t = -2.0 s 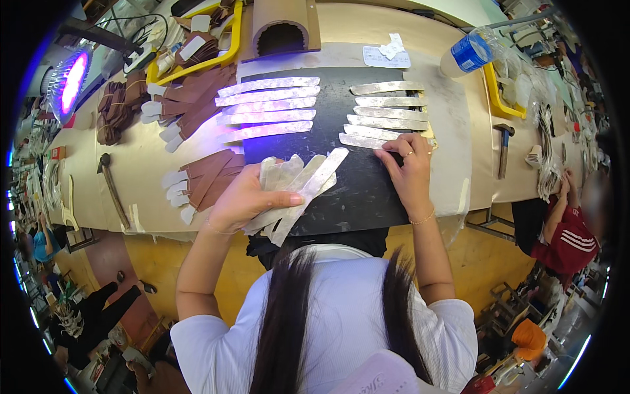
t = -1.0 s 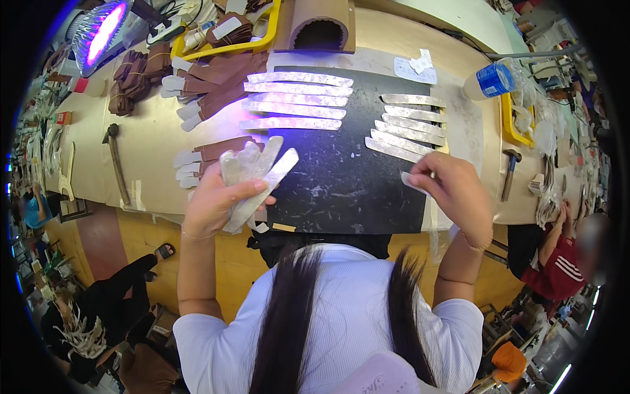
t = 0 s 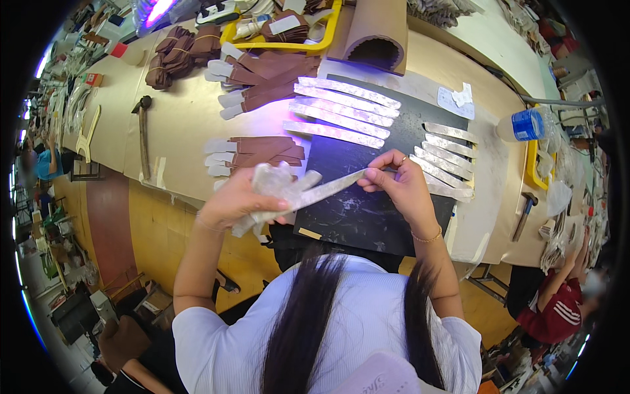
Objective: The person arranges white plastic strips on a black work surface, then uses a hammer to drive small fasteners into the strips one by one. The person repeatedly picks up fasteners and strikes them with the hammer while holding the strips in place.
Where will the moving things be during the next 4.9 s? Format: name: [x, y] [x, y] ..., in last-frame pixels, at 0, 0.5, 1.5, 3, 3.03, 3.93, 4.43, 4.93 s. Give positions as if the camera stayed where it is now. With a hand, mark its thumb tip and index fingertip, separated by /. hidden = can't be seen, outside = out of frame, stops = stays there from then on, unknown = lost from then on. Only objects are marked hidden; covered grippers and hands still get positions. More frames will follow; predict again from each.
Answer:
bundle of white strips: [274, 193] [222, 152] [287, 183] [361, 202] [363, 202] [380, 199] [379, 197] [293, 173]
white plastic strip: [325, 190] [329, 151] stops
white plastic strip: hidden hidden [369, 222] [417, 201] [418, 202] [436, 192] stops
white plastic strip: hidden hidden hidden hidden hidden [423, 200] [436, 204] [436, 204]
white plastic strip: hidden hidden hidden hidden hidden [374, 212] [376, 216] [352, 196]
left hand: [285, 204]/[284, 186] [239, 145]/[235, 134] [309, 182]/[311, 174] [376, 212]/[373, 206] [378, 212]/[375, 206] [398, 203]/[396, 198] [401, 204]/[397, 195] [302, 192]/[301, 181]
right hand: [368, 169]/[370, 168] [376, 157]/[382, 162] [407, 191]/[408, 181] [436, 194]/[441, 194] [436, 195]/[440, 195] [434, 192]/[439, 192] [415, 202]/[416, 201] [399, 196]/[399, 197]

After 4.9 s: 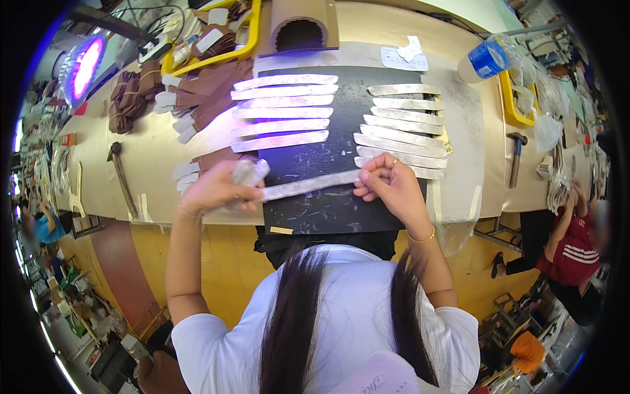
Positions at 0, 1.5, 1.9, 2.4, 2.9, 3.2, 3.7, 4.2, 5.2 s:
bundle of white strips: [248, 177] [212, 181] [197, 184] [277, 203] [238, 202] [199, 196] [238, 203] [264, 208] [291, 197]
white plastic strip: [309, 184] [282, 151] stops
white plastic strip: hidden hidden hidden hidden [274, 195] [276, 183] [283, 176] stops
left hand: [261, 193]/[259, 183] [238, 180]/[237, 176] [223, 175]/[224, 172] [290, 193]/[305, 187] [255, 197]/[264, 196] [213, 180]/[222, 180] [227, 170]/[260, 177] [263, 185]/[277, 189] [274, 160]/[296, 151]
right hand: [362, 171]/[363, 172] [328, 164]/[331, 165] [328, 159]/[333, 157] [299, 182]/[297, 166] [325, 175]/[328, 170] [327, 167]/[332, 167] [325, 165]/[334, 165] [303, 179]/[309, 172] [387, 171]/[379, 168]

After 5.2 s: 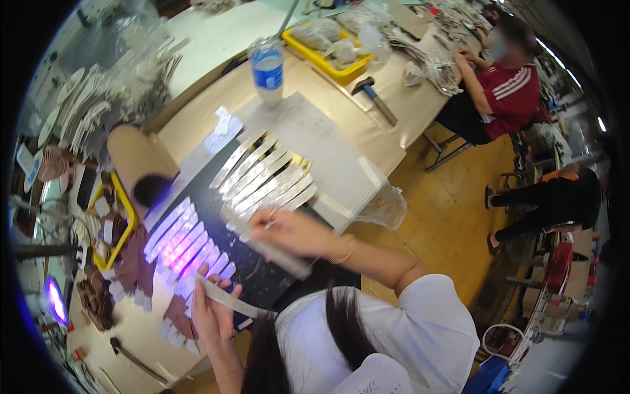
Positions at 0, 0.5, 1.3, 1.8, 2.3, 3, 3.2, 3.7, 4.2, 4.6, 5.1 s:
bundle of white strips: [226, 298] [243, 292] [252, 274] hidden hidden hidden hidden hidden hidden hidden hidden
white plastic strip: [266, 244] [281, 231] [275, 230] [287, 217] stops
white plastic strip: hidden hidden hidden [269, 263] [292, 236] [294, 228] [299, 225] [300, 218] stops
white plastic strip: hidden hidden hidden [244, 266] [191, 336] [219, 303] stops
left hand: [195, 285]/[206, 267] [225, 276]/[237, 262] [232, 256]/[247, 242] [232, 259]/[246, 240] [221, 314]/[211, 289] [269, 294]/[244, 279] [275, 305]/[247, 290] [271, 306]/[237, 291] [290, 265]/[270, 233] [299, 264]/[298, 246] [291, 258]/[293, 245]
right hand: [253, 237]/[252, 238] [284, 228]/[290, 222] [270, 224]/[268, 217] [263, 258]/[265, 252] [291, 234]/[294, 230] [284, 235]/[282, 228] [292, 250]/[284, 240] [296, 253]/[282, 237] [365, 126]/[369, 115] [339, 62]/[342, 59] [341, 55]/[348, 58]

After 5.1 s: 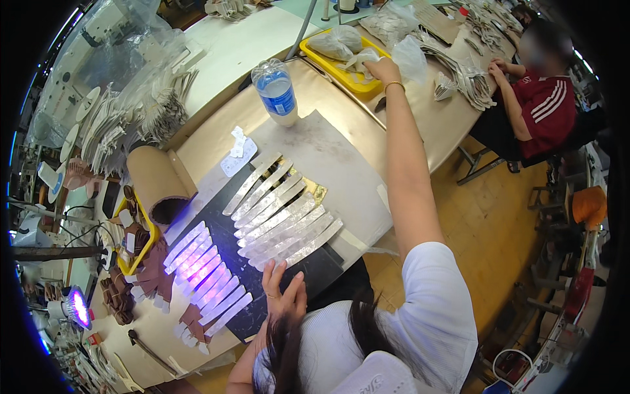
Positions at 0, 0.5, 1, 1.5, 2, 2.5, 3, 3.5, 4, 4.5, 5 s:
blue-handled hammer: [381, 103] [381, 103] [395, 107] [417, 108] [411, 108] [293, 152] [180, 218] [199, 198] [223, 204] [286, 304] [271, 318]
small blue metal punch: hidden [247, 251] [177, 280] [171, 241] [178, 227] [184, 226] [187, 214] [190, 203] [178, 211] hidden hidden
left hand: [299, 284]/[300, 274] [249, 248]/[253, 234] [181, 277]/[177, 267] [176, 239]/[175, 237] [183, 224]/[182, 224] [191, 226]/[186, 225] [201, 217]/[195, 211] [201, 210]/[192, 210] [185, 211]/[181, 214] [174, 224]/[175, 226] [168, 223]/[169, 226]
right hand: [361, 65]/[369, 67] [271, 258]/[273, 254] [395, 120]/[404, 116] [412, 113]/[407, 118] [408, 117]/[398, 115] [293, 181]/[292, 164] [198, 221]/[190, 208] [209, 213]/[205, 198] [236, 221]/[233, 208] [260, 315]/[272, 309] [262, 320]/[274, 313]

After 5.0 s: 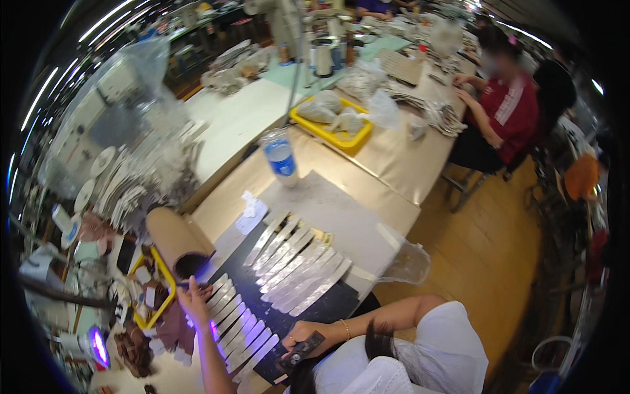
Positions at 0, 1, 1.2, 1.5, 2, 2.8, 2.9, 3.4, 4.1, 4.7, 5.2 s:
blue-handled hammer: [300, 352] [306, 352] [307, 349] [307, 348] [309, 350] [320, 350] [320, 350] [328, 345] [330, 346] [212, 275] [205, 267]
small blue metal punch: hidden [183, 288] [184, 290] [185, 291] [183, 305] [186, 307] [186, 306] [202, 290] [213, 291] [216, 287] [214, 283]
left hand: [190, 277]/[191, 281] [185, 282]/[188, 284] [187, 283]/[190, 285] [187, 286]/[190, 287] [184, 300]/[186, 299] [191, 303]/[190, 301] [191, 302]/[190, 300] [207, 288]/[206, 287] [221, 290]/[217, 290] [223, 287]/[217, 288] [223, 284]/[216, 284]
right hand: [290, 357]/[302, 349] [293, 356]/[304, 343] [293, 355]/[304, 342] [292, 353]/[304, 342] [293, 353]/[304, 342] [293, 354]/[308, 345] [294, 354]/[309, 348] [299, 353]/[311, 345] [301, 355]/[312, 347] [224, 286]/[207, 268] [218, 281]/[202, 264]

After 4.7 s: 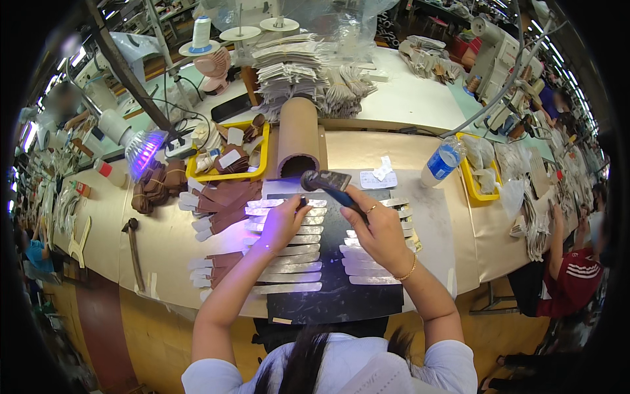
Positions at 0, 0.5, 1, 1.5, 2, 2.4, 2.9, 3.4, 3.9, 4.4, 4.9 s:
blue-handled hammer: [343, 197] [349, 186] [352, 190] [345, 202] [340, 205] [325, 210] [347, 202] [342, 209] [343, 212] [331, 217] [348, 223]
small blue metal punch: [302, 203] [305, 199] [300, 195] [292, 206] [296, 206] [304, 209] [295, 205] [291, 214] [295, 217] [302, 220] [293, 214]
left hand: [309, 209]/[302, 205] [313, 207]/[305, 202] [308, 200]/[296, 199] [303, 208]/[294, 209] [307, 211]/[296, 211] [310, 214]/[302, 209] [303, 210]/[292, 209] [302, 220]/[296, 218] [305, 222]/[297, 220] [308, 226]/[297, 222] [304, 221]/[292, 221]
right hand: [343, 214]/[344, 188] [348, 206]/[348, 182] [358, 207]/[355, 181] [353, 218]/[348, 197] [348, 221]/[342, 200] [337, 222]/[333, 202] [351, 217]/[349, 197] [348, 223]/[345, 204] [349, 227]/[345, 206] [341, 234]/[335, 210] [352, 239]/[350, 214]

